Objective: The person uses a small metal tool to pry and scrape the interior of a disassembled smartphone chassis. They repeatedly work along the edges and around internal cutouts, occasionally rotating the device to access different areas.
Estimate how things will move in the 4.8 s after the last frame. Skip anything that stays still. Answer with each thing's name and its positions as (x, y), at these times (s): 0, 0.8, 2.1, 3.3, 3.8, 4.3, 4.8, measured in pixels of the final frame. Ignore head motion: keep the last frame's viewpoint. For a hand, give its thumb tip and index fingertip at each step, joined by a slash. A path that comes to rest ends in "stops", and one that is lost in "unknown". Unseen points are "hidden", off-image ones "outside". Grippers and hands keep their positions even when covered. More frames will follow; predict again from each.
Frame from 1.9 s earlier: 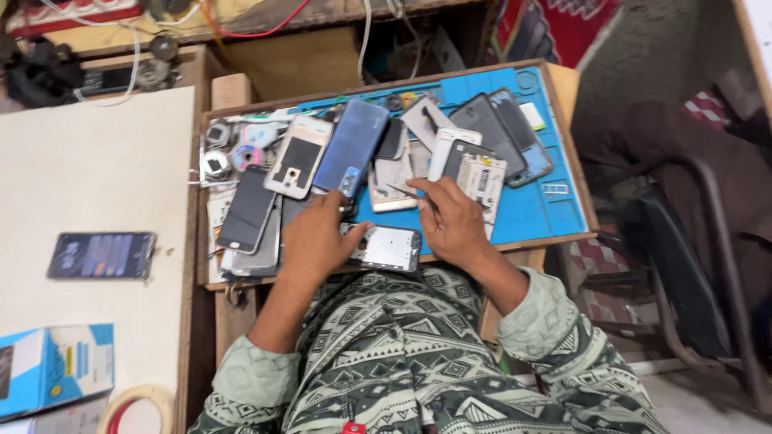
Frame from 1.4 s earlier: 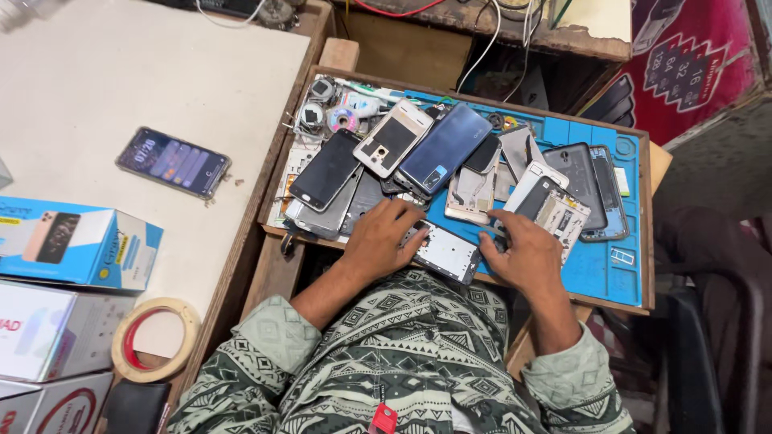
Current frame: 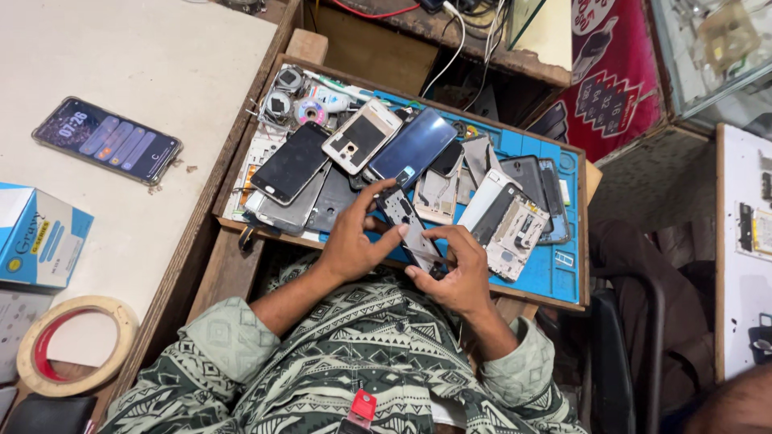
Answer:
black phone chassis with silver inner plate: (411, 231) (406, 266) (419, 270) (418, 264) (417, 269) (415, 273) (416, 275)
thin metal tweezers: hidden (458, 244) (454, 243) (447, 249) (442, 254) (446, 266) (435, 270)
left hand: (398, 226)/(393, 184) (410, 240)/(406, 219) (415, 263)/(406, 225) (413, 265)/(402, 224) (413, 269)/(404, 226) (406, 244)/(405, 224) (408, 244)/(401, 225)
right hand: (413, 271)/(428, 236) (463, 237)/(447, 224) (434, 240)/(428, 232) (431, 242)/(430, 235) (434, 243)/(425, 236) (426, 251)/(425, 242) (418, 253)/(418, 247)

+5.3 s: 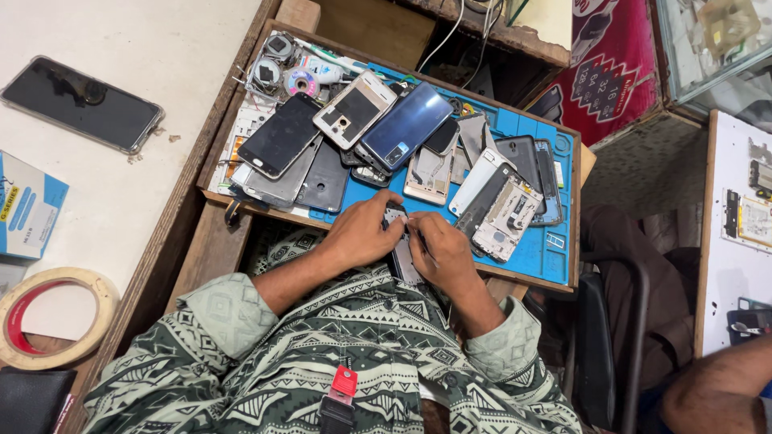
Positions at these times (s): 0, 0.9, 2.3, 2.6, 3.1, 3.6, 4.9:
thin metal tweezers: (419, 240) (429, 244) (436, 249) (432, 254) (429, 245) (441, 235) (436, 240)
left hand: (399, 221)/(395, 200) (386, 213)/(395, 210) (385, 205)/(398, 213) (385, 201)/(398, 209) (378, 205)/(385, 205) (382, 208)/(388, 206) (391, 196)/(401, 189)
right hand: (412, 232)/(414, 223) (417, 234)/(416, 227) (426, 241)/(422, 231) (422, 245)/(421, 238) (419, 244)/(417, 237) (435, 230)/(429, 227) (430, 236)/(426, 222)

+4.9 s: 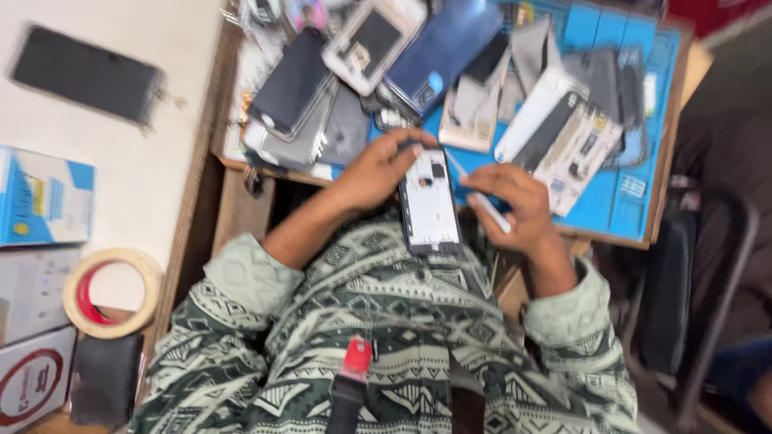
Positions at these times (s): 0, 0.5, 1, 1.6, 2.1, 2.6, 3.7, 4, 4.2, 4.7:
black phone chassis with silver inner plate: (429, 201) (423, 176) (414, 182) (419, 180) (407, 204) (410, 213) (406, 206) (404, 206) (405, 203) (421, 182)
thin metal tweezers: (480, 199) (473, 172) (460, 165) (488, 162) (477, 174) (481, 181) (497, 182) (474, 178) (469, 180) (474, 165)
left hand: (426, 147)/(439, 138) (429, 127)/(435, 117) (446, 137)/(440, 120) (482, 145)/(476, 125) (458, 170)/(454, 156) (466, 183)/(462, 170) (452, 184)/(449, 150) (442, 187)/(433, 154) (440, 186)/(437, 150) (439, 143)/(440, 116)
right hand: (473, 195)/(467, 179) (469, 190)/(468, 156) (463, 187)/(461, 151) (486, 171)/(485, 156) (477, 177)/(474, 168) (476, 184)/(477, 180) (489, 176)/(486, 173) (472, 180)/(470, 169) (465, 182)/(464, 169) (474, 175)/(467, 154)

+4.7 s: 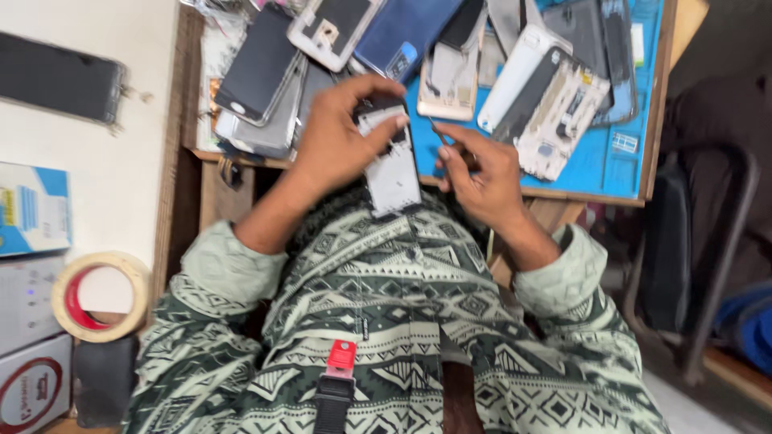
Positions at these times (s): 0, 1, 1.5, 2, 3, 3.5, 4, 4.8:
black phone chassis with silver inner plate: (390, 159) hidden hidden hidden (393, 182) stops
left hand: (404, 118)/(402, 89) (423, 164)/(444, 91) (435, 159)/(449, 104) (444, 162)/(448, 98) (417, 152)/(415, 125) (420, 146)/(419, 129) (422, 146)/(418, 134) (412, 153)/(418, 132)
right hand: (445, 149)/(437, 128) (443, 143)/(449, 134) (448, 150)/(456, 140) (453, 152)/(457, 143) (465, 167)/(466, 167) (451, 163)/(454, 163) (436, 166)/(442, 164) (430, 169)/(438, 164)

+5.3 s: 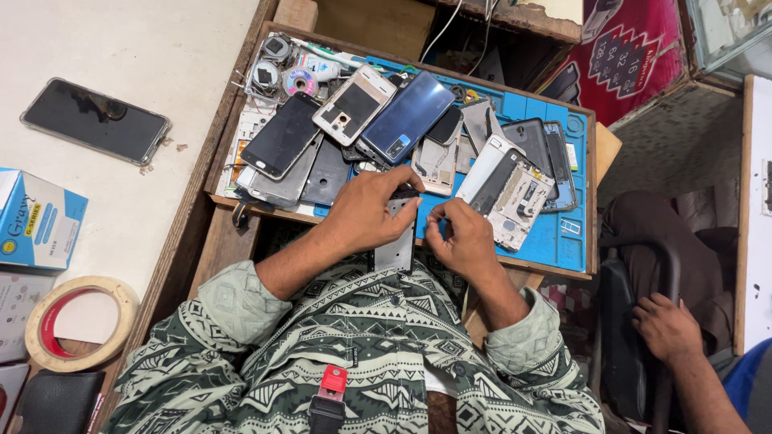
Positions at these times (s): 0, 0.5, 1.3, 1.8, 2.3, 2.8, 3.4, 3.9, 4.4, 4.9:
black phone chassis with silver inner plate: (396, 234) (402, 229) (403, 225) (397, 235) (401, 244) (410, 242) (406, 232) stops
thin metal tweezers: hidden hidden (483, 210) (484, 237) (458, 225) (465, 225) (453, 217) (445, 198) (428, 199) (429, 198)
left hand: (418, 204)/(415, 191) (411, 207)/(413, 176) (414, 207)/(414, 174) (402, 216)/(404, 190) (405, 219)/(405, 203) (409, 219)/(411, 204) (411, 205)/(412, 189) stops
right hand: (431, 221)/(435, 216) (505, 189)/(498, 198) (486, 197)/(488, 180) (474, 209)/(453, 199) (436, 221)/(426, 211) (449, 221)/(445, 214) (444, 209)/(444, 203) (440, 216)/(435, 204) (437, 207)/(441, 198) (439, 209)/(440, 201)

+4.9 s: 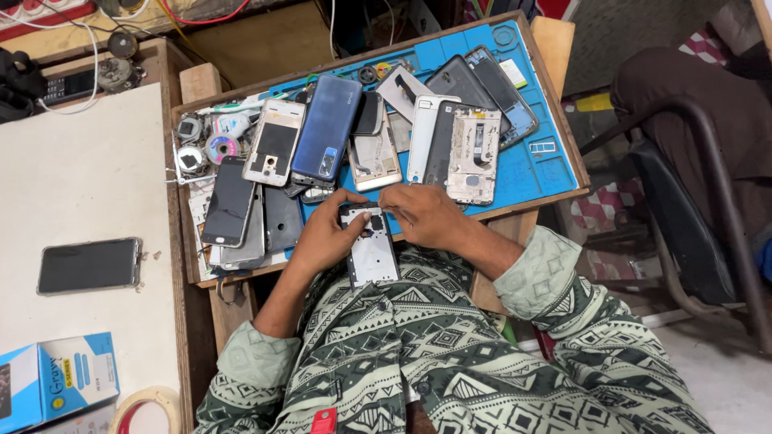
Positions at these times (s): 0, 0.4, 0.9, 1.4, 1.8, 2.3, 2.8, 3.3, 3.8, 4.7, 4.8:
thin metal tweezers: (376, 206) (386, 204) (385, 190) (384, 196) (383, 201) (390, 214) (400, 205) (402, 203) (407, 201) (419, 226) (420, 224)
right hand: (392, 211)/(386, 205) (391, 223)/(382, 216) (377, 225)/(379, 207) (380, 221)/(381, 205) (382, 214)/(381, 208) (387, 232)/(383, 224) (390, 227)/(389, 221) (391, 229)/(388, 223) (386, 223)/(386, 220) (388, 218)/(381, 212) (388, 216)/(380, 211)

